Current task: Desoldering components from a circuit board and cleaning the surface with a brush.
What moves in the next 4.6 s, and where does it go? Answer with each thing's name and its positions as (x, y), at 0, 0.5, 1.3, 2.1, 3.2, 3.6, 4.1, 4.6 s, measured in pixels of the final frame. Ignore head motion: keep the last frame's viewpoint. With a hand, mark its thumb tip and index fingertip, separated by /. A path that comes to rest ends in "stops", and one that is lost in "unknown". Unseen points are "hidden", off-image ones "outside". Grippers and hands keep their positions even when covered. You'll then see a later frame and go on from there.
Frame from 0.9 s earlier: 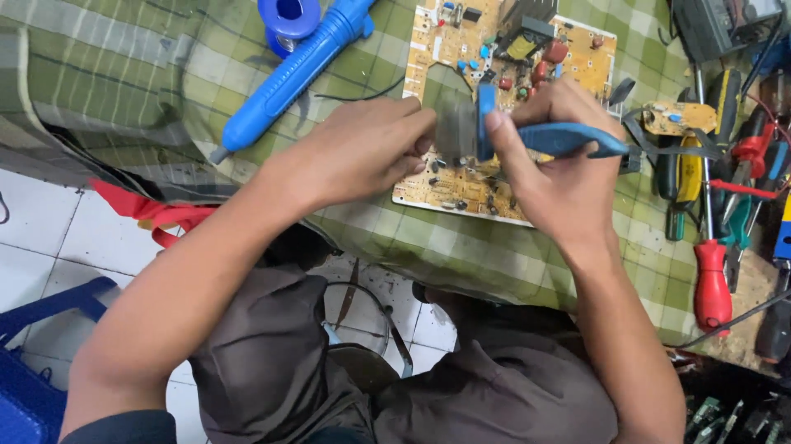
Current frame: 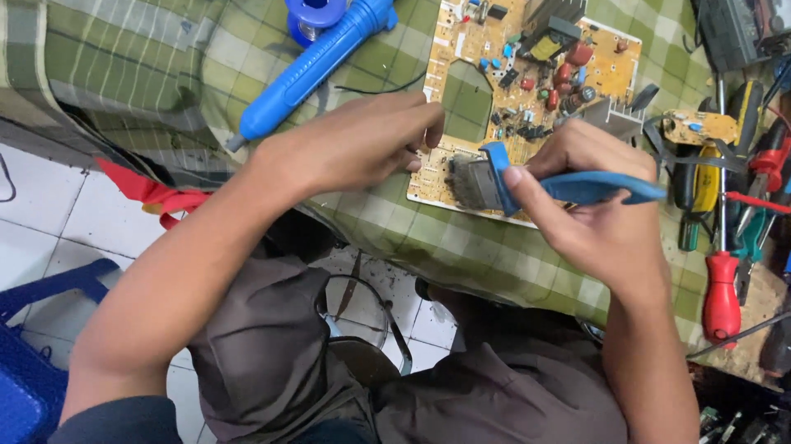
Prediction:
blue-handled brush: (554, 186) (522, 195) (588, 139) (620, 170) (734, 201) stops
large yellow circuit board: (529, 109) (529, 109) (529, 109) (529, 109) (539, 114) (553, 108) (572, 111) (590, 129)
left hand: (409, 170)/(420, 151) (398, 157)/(424, 151) (410, 174)/(416, 152) (452, 162)/(458, 148) (501, 172)/(485, 157) (532, 136)/(515, 118) (487, 115)/(505, 41) (513, 140)/(522, 55)
right hand: (509, 164)/(538, 191) (482, 175)/(497, 194) (557, 107)/(570, 131) (581, 147)/(602, 172) (527, 245)/(556, 139) (542, 217)/(588, 158) (551, 233)/(576, 140) (563, 193)/(560, 168)

